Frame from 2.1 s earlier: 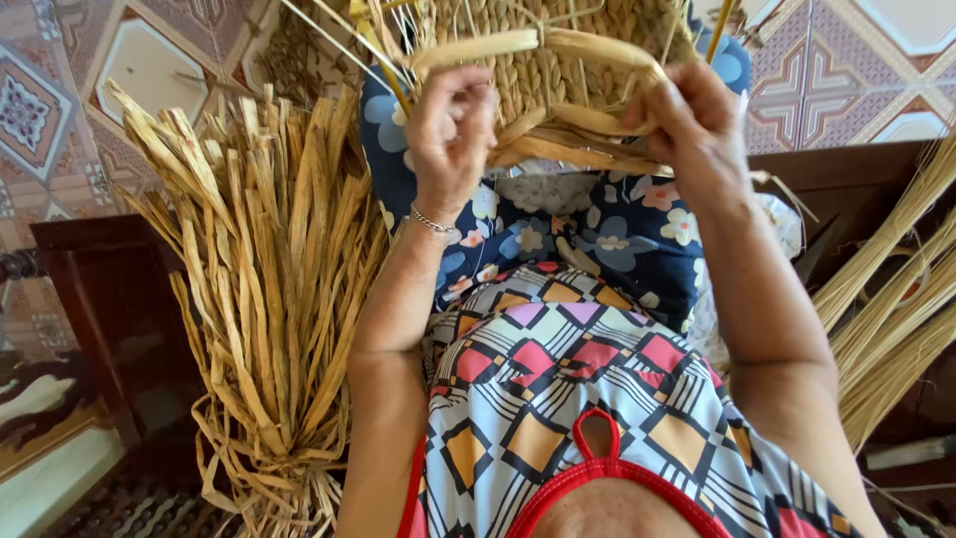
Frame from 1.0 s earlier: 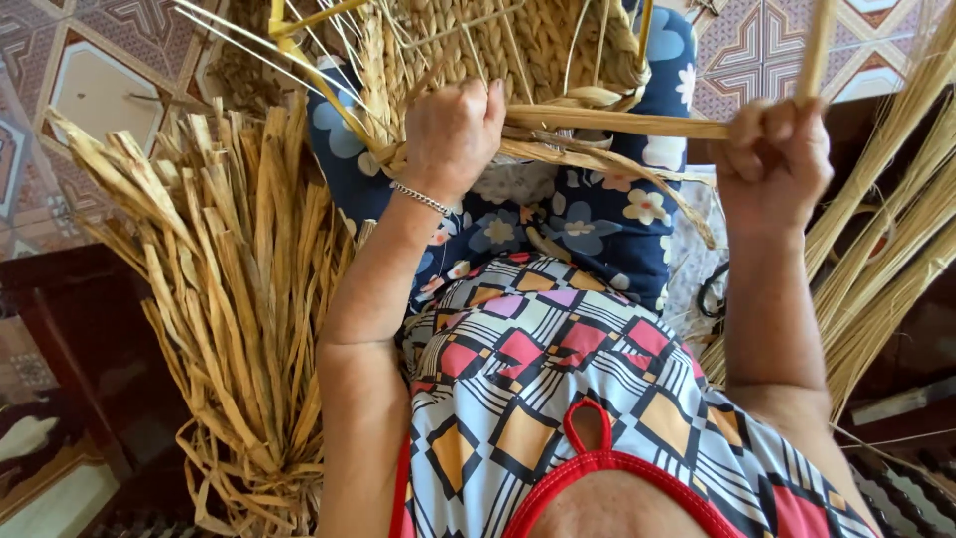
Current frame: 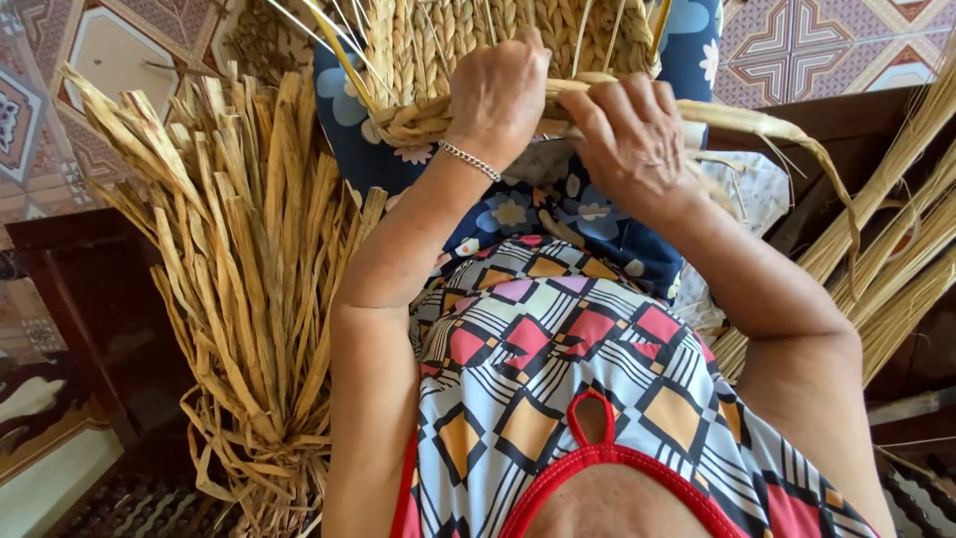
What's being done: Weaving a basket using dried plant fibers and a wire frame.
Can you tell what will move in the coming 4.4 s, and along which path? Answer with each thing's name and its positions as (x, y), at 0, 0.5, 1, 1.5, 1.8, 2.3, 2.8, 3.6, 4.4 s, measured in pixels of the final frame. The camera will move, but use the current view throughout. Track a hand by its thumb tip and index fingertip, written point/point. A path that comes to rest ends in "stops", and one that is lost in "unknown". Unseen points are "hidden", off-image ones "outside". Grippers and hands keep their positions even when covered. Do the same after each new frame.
left hand: (528, 50)/(519, 37) (540, 131)/(553, 70) (565, 98)/(558, 47) (532, 93)/(528, 93) (555, 64)/(548, 19) (557, 82)/(584, 58) (584, 90)/(595, 53) (582, 69)/(572, 31) (591, 120)/(626, 57)
right hand: (570, 131)/(567, 94) (609, 88)/(606, 84) (600, 82)/(609, 74) (564, 84)/(599, 79) (606, 108)/(630, 103) (669, 134)/(695, 124) (674, 77)/(674, 84) (636, 109)/(658, 93) (697, 74)/(693, 62)

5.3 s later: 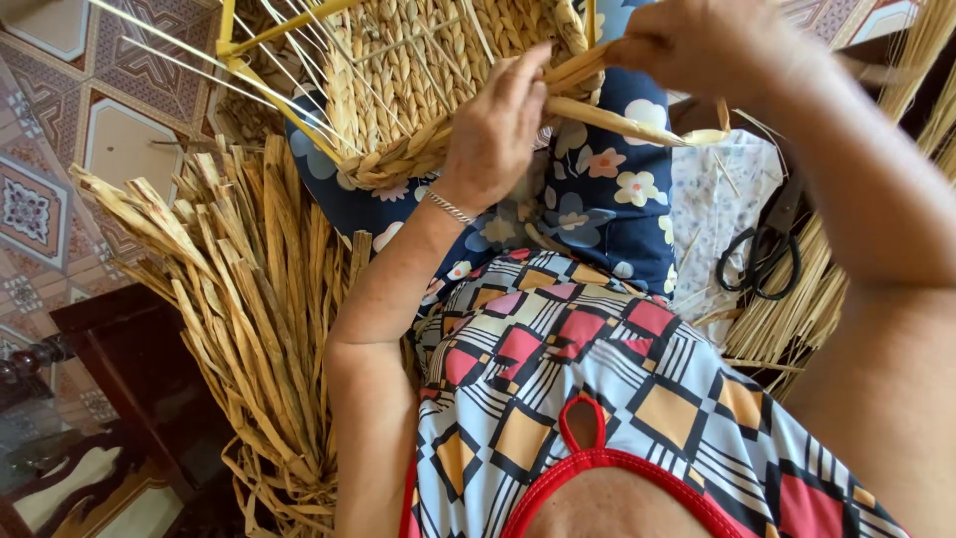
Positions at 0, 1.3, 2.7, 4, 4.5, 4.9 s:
left hand: (543, 88)/(546, 57) (574, 83)/(572, 64) (584, 57)/(561, 66) (521, 110)/(540, 84) (507, 125)/(528, 115) (519, 134)/(557, 99)
right hand: (609, 60)/(652, 49) (712, 95)/(721, 85) outside/(746, 30) (594, 119)/(592, 99) (584, 32)/(582, 38) (558, 38)/(565, 20)

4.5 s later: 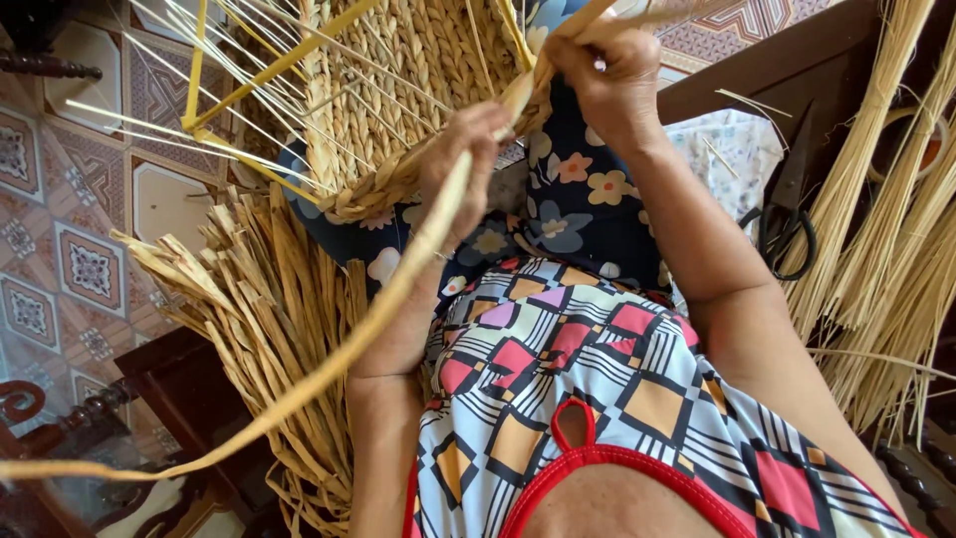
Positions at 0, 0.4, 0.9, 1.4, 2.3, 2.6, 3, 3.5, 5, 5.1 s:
woven basket on a yellow wire frame: (406, 93) (401, 86) (393, 85) (389, 100) (390, 93) (393, 97) (396, 99) (392, 101) (400, 105) (390, 108)
left hand: (486, 136)/(507, 123) (502, 143)/(534, 105) (508, 71)/(473, 18) (404, 160)/(418, 148) (500, 55)/(496, 40) (491, 151)/(494, 146) (383, 121)/(366, 119) (491, 174)/(439, 128) (401, 132)/(398, 131) (412, 142)/(401, 146)
right hand: (555, 36)/(553, 42) (530, 45)/(534, 26) (524, 68)/(522, 75) (527, 67)/(519, 52) (514, 70)/(508, 63) (495, 75)/(492, 72) (488, 95)/(494, 88) (479, 58)/(465, 57) (467, 100)/(465, 97) (480, 85)/(481, 93)

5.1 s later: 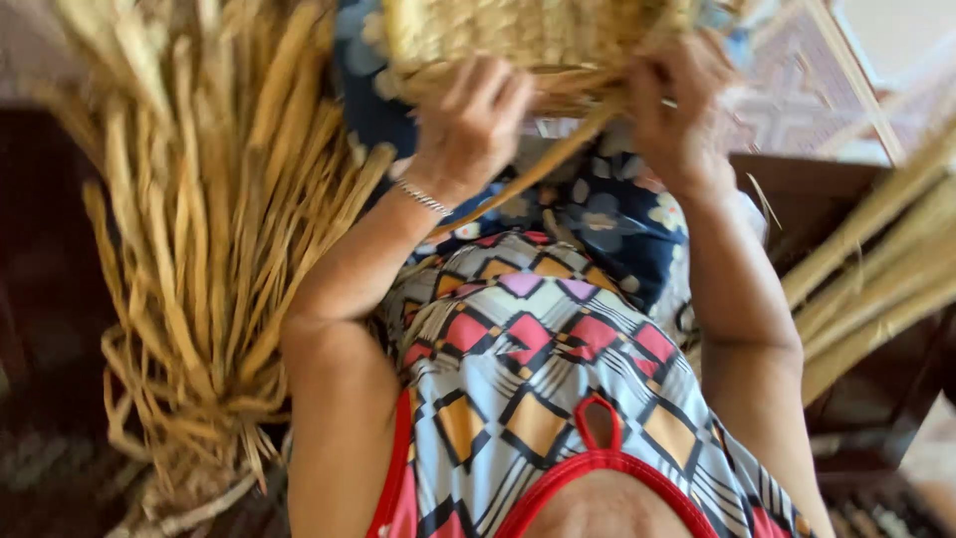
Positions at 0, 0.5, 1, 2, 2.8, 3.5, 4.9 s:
woven basket on a yellow wire frame: (538, 37) (529, 38) (537, 24) (531, 40) (555, 36) (566, 19) (555, 41)
long dried fiber strand: hidden hidden hidden hidden (385, 42) (422, 10) (331, 118)
left hand: (531, 84)/(521, 82) (522, 104)/(489, 104) (318, 73)/(309, 70) (421, 44)/(394, 13) (614, 98)/(619, 81) (562, 68)/(565, 56) (503, 86)/(485, 82)
right hand: (641, 69)/(639, 77) (645, 93)/(640, 88) (659, 94)/(652, 83) (641, 80)/(637, 79) (643, 70)/(656, 69) (623, 80)/(622, 61) (612, 39)/(623, 53)

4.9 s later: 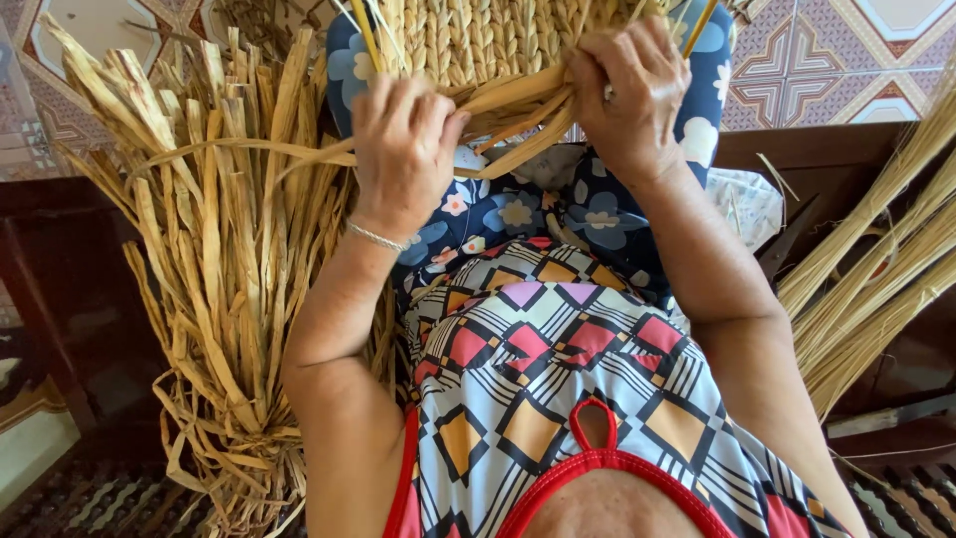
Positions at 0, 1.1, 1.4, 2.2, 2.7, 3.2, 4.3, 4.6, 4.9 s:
woven basket on a yellow wire frame: (515, 52) (513, 35) (514, 30) (521, 31) (529, 38) (509, 50) (521, 45) (531, 41) (524, 45)
long dried fiber strand: (306, 152) outside outside (832, 88) (852, 87) (668, 43) (654, 20) outside (671, 11)
left hand: (471, 101)/(452, 99) (512, 106)/(518, 89) (511, 53)/(520, 15) (521, 49)/(530, 21) (504, 50)/(506, 15) (516, 107)/(499, 69) (473, 73)/(481, 76) (431, 135)/(427, 126) (439, 134)/(432, 115)
right hand: (571, 43)/(584, 56) (578, 46)/(585, 35) (576, 30)/(571, 34) (597, 5)/outside outside (538, 74)/(551, 29) (574, 44)/(581, 2) (580, 16)/outside (584, 36)/(573, 33)

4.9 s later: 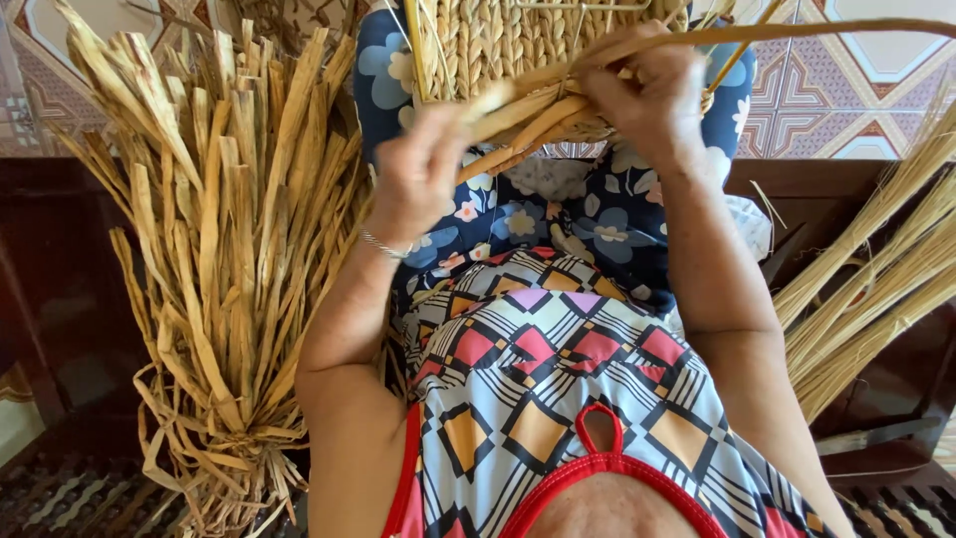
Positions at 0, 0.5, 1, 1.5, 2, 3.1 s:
woven basket on a yellow wire frame: (550, 57) (554, 58) (564, 59) (562, 54) (569, 47) (576, 52)
long dried fiber strand: (695, 36) (316, 130) (355, 145) (338, 124) (387, 145) (420, 51)
left hand: (462, 135)/(457, 116) (191, 116)/(252, 107) (539, 169)/(503, 125) (489, 86)/(490, 71) (526, 89)/(519, 46) (496, 71)/(492, 37)
right hand: (608, 54)/(598, 50) (555, 78)/(570, 81) (562, 64)/(604, 5) (561, 79)/(544, 62) (565, 78)/(570, 73) (534, 78)/(538, 80)

